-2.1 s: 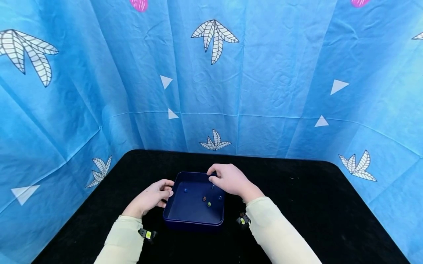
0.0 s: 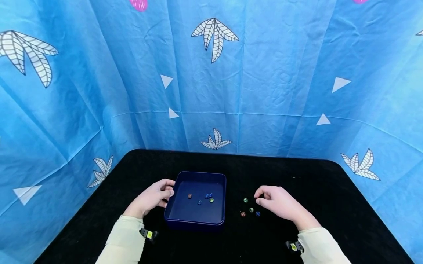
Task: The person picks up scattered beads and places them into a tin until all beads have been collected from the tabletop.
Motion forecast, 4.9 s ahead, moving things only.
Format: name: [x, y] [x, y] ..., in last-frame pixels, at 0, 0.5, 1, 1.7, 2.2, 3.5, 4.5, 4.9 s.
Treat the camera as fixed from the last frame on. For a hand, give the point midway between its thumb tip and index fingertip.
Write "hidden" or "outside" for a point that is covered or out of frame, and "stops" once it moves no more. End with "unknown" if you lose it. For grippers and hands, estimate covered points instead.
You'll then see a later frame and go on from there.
blue glass bead: [258, 213] [258, 214] [258, 214] [256, 203] [256, 195] [217, 179] hidden hidden
right hand: [253, 201] [256, 213] [256, 216] [254, 204] [252, 196] [213, 181] [191, 182] [202, 181]

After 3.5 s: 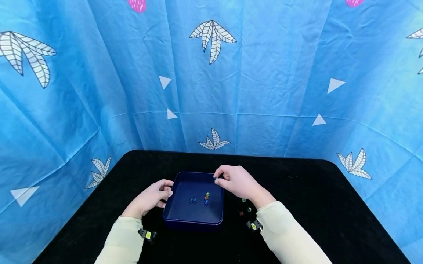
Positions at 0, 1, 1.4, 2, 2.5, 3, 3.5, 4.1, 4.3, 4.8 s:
right hand: [212, 181] [190, 182] [200, 181] [223, 178] [239, 187] [248, 197] [247, 203] [246, 211] [247, 211] [247, 206]

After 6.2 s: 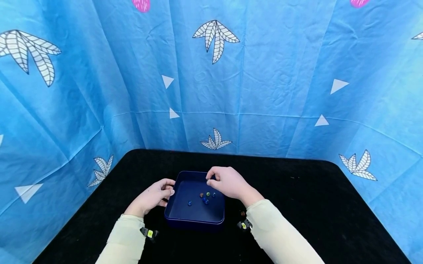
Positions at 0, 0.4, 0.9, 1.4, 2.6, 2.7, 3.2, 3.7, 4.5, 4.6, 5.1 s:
green glass bead: [245, 200] [245, 200] [245, 200] [245, 200] hidden hidden [245, 199] [245, 198] [239, 189] [238, 189] [227, 181]
right hand: [205, 182] [204, 180] [217, 179] [228, 184] [242, 199] [243, 200] [243, 202] [243, 201] [238, 192] [236, 190] [224, 183]

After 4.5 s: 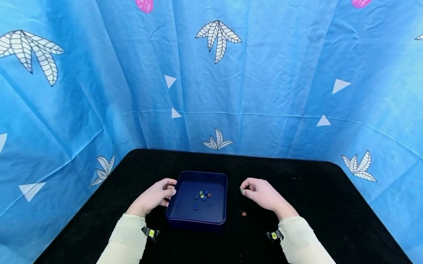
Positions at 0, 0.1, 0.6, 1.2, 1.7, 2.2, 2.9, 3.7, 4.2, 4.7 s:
green glass bead: [241, 189] [240, 189] [229, 181] [213, 178] [202, 173] hidden hidden hidden hidden hidden
right hand: [240, 192] [238, 190] [226, 183] [209, 180] [198, 175] [201, 175] [221, 179] [238, 194] [241, 205] [241, 212]

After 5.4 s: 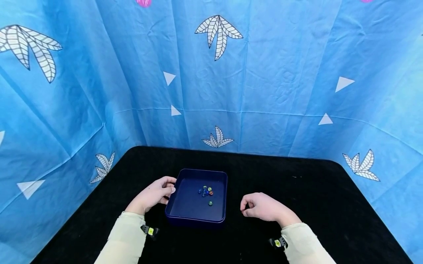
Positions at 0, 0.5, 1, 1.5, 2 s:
red glass bead: [243, 212] [242, 206] [236, 190] [224, 177] [211, 173]
right hand: [241, 213] [240, 209] [234, 192] [221, 180] [207, 174]

